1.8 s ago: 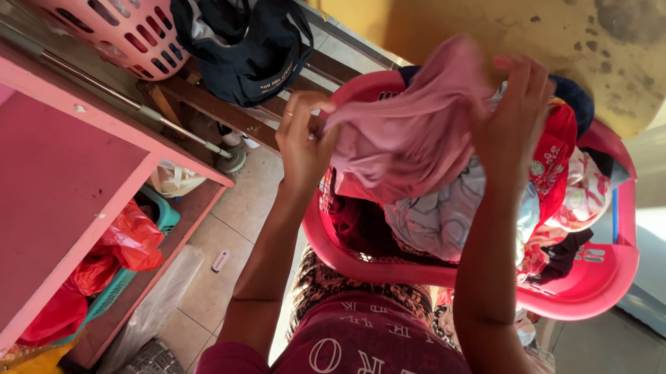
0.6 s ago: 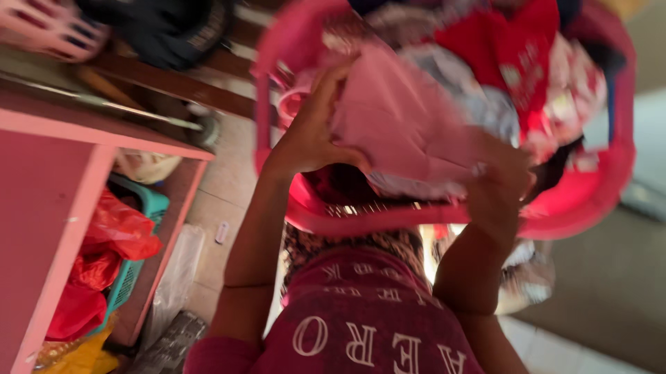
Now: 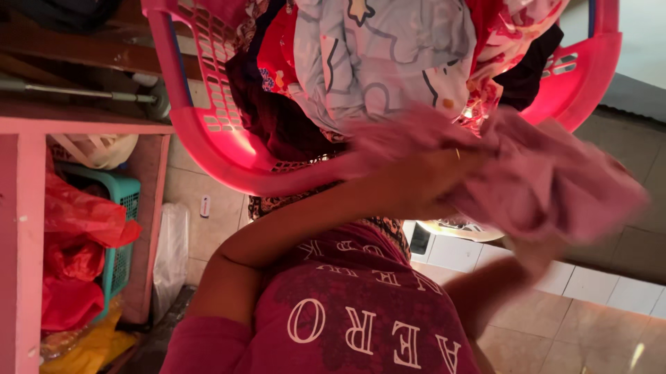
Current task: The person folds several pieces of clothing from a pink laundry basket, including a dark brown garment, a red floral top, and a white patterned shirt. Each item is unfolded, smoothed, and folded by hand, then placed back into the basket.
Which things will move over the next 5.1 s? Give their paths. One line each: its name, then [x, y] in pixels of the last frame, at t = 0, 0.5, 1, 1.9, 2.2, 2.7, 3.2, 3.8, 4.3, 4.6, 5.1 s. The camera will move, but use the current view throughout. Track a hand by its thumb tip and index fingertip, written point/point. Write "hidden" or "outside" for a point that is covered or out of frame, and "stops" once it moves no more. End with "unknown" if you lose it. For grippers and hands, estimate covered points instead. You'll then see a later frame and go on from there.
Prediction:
pink garment: [531, 177] [446, 189] stops
dark brown garment: [283, 125] [283, 125] [297, 124] [162, 42] outside [236, 27] [230, 54] [248, 50] [254, 39] [252, 34] [216, 81]
left hand: [450, 216]/[474, 170] [420, 160]/[434, 145] [286, 97]/[275, 87] outside [66, 69]/outside [188, 28]/outside [183, 15]/outside [206, 42]/[218, 8] [216, 53]/[179, 31] [246, 74]/[248, 46] [143, 61]/[178, 22]
right hand: [505, 171]/[517, 159] [523, 174]/[539, 169] [274, 93]/[264, 64] [217, 10]/outside outside [252, 23]/outside outside outside outside [261, 37]/outside outside

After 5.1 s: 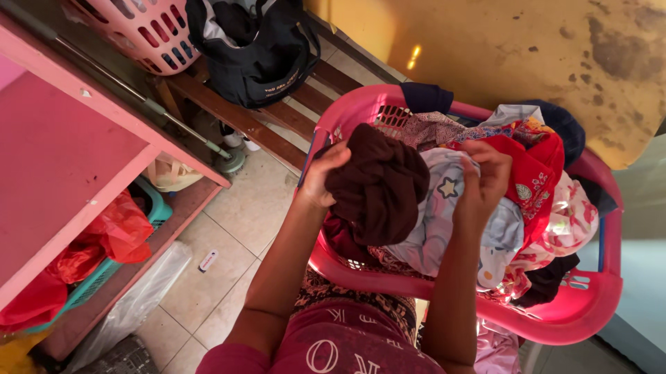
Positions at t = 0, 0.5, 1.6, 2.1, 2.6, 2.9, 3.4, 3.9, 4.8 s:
dark brown garment: [379, 185] [402, 159] [398, 182] [377, 144] [406, 136] [361, 171] [435, 137] [388, 139] [406, 97]
left hand: [349, 152]/[375, 141] [369, 163]/[362, 128] [344, 136]/[350, 135] [332, 95]/[308, 71] [360, 147]/[353, 136] [336, 108]/[334, 102] [389, 197]/[377, 170] [368, 93]/[375, 81] [386, 151]/[389, 111]
right hand: [463, 162]/[472, 162] [436, 168]/[438, 160] [475, 138]/[477, 154] [441, 138]/[437, 127] [418, 128]/[458, 92] [396, 183]/[404, 181] [515, 101]/[538, 74] [398, 191]/[413, 150] [422, 120]/[429, 106]

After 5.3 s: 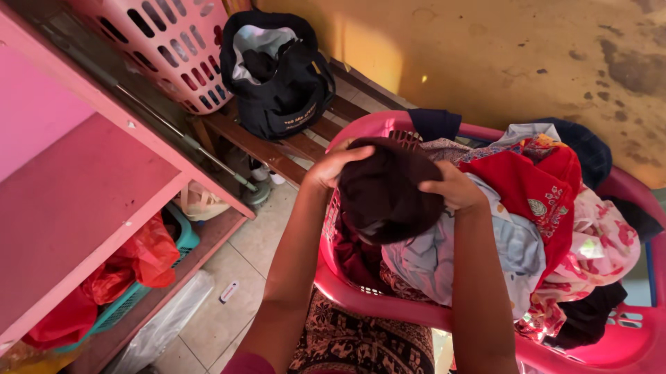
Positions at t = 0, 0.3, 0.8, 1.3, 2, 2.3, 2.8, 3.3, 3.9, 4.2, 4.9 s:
dark brown garment: [388, 190] [417, 176] [374, 158] [401, 160] [473, 169] [452, 165] [396, 156] [373, 166] [379, 171] [375, 188] [378, 175]
left hand: [369, 148]/[381, 149] [382, 157]/[391, 159] [339, 155]/[364, 127] [349, 133]/[369, 131] [392, 174]/[387, 146] [358, 155]/[374, 136] [335, 136]/[342, 117] [345, 139]/[371, 115] [320, 109]/[333, 115] [393, 148]/[386, 143] [353, 109]/[373, 94]
right hand: [419, 185]/[407, 168] [468, 143]/[455, 131] [394, 165]/[411, 136] [455, 134]/[468, 123] [566, 113]/[554, 133] [528, 125]/[559, 129] [443, 148]/[449, 137] [398, 182]/[397, 176] [478, 125]/[493, 116] [400, 151]/[419, 120] [458, 141]/[459, 125]

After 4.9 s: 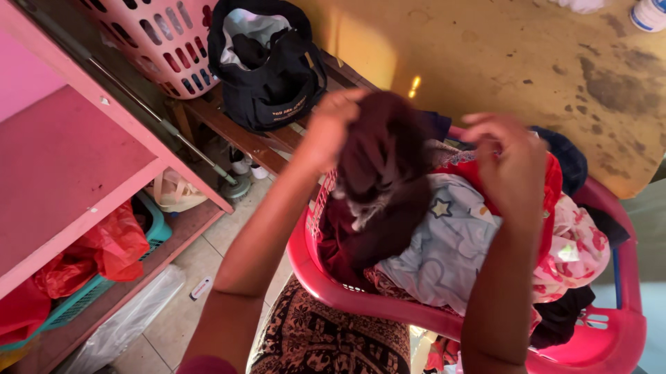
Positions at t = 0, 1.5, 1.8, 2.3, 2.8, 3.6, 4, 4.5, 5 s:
dark brown garment: [383, 175] [394, 178] [433, 176] [378, 168] [482, 173] [424, 189] [381, 190] [423, 173] [412, 176]
left hand: [363, 106]/[384, 94] [355, 130]/[362, 115] [409, 183]/[388, 129] [348, 139]/[364, 126] [371, 171]/[370, 153] [375, 172]/[387, 143] [343, 152]/[357, 133] [343, 109]/[351, 108] [388, 123]/[372, 88]
right hand: [465, 146]/[468, 130] [414, 164]/[432, 115] [492, 120]/[482, 107] [424, 179]/[428, 140] [572, 145]/[570, 126] [470, 132]/[475, 104] [406, 167]/[424, 162] [579, 124]/[575, 135] [432, 179]/[425, 132]

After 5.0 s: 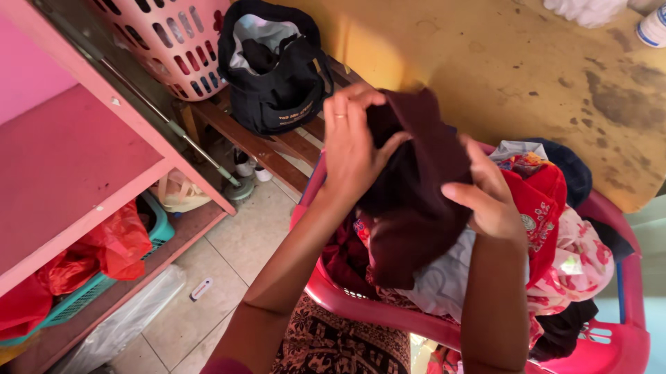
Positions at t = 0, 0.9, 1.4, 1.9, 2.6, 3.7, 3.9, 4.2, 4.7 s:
dark brown garment: [416, 187] [425, 214] [404, 190] [437, 182] [406, 168] [390, 188] [383, 199] [418, 196] [454, 189]
left hand: [394, 135]/[380, 100] [414, 200]/[416, 157] [379, 155]/[395, 134] [379, 140]/[385, 133] [345, 146]/[376, 133] [341, 165]/[353, 134] [341, 150]/[350, 129] [333, 127]/[338, 123] [404, 177]/[413, 158]
right hand: [437, 190]/[430, 145] [506, 146]/[484, 134] [444, 176]/[441, 149] [532, 143]/[513, 124] [472, 171]/[491, 142] [428, 178]/[434, 168] [387, 207]/[400, 192] [498, 199]/[490, 181] [533, 173]/[534, 150]

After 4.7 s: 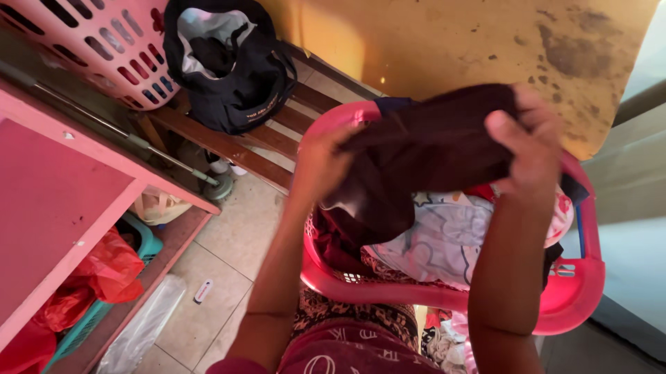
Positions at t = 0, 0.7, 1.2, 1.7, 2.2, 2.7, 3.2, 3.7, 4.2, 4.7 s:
dark brown garment: [416, 156] [437, 154] [393, 210] [396, 218] [373, 212] [415, 229] [397, 204] [386, 196] [455, 213] [391, 195]
left hand: [366, 153]/[371, 131] [391, 171]/[357, 118] [379, 164]/[391, 151] [394, 192]/[403, 168] [360, 177]/[358, 168] [401, 204]/[411, 191] [388, 186]/[400, 165] [370, 176]/[366, 153] [354, 199]/[352, 168] [386, 195]/[381, 143]
right hand: [487, 126]/[486, 102] [476, 147]/[482, 104] [415, 206]/[442, 162] [423, 188]/[427, 171] [416, 196]/[418, 179] [466, 203]/[449, 195] [431, 204]/[436, 200] [465, 195]/[476, 185] [536, 191]/[527, 182] [411, 177]/[415, 156]

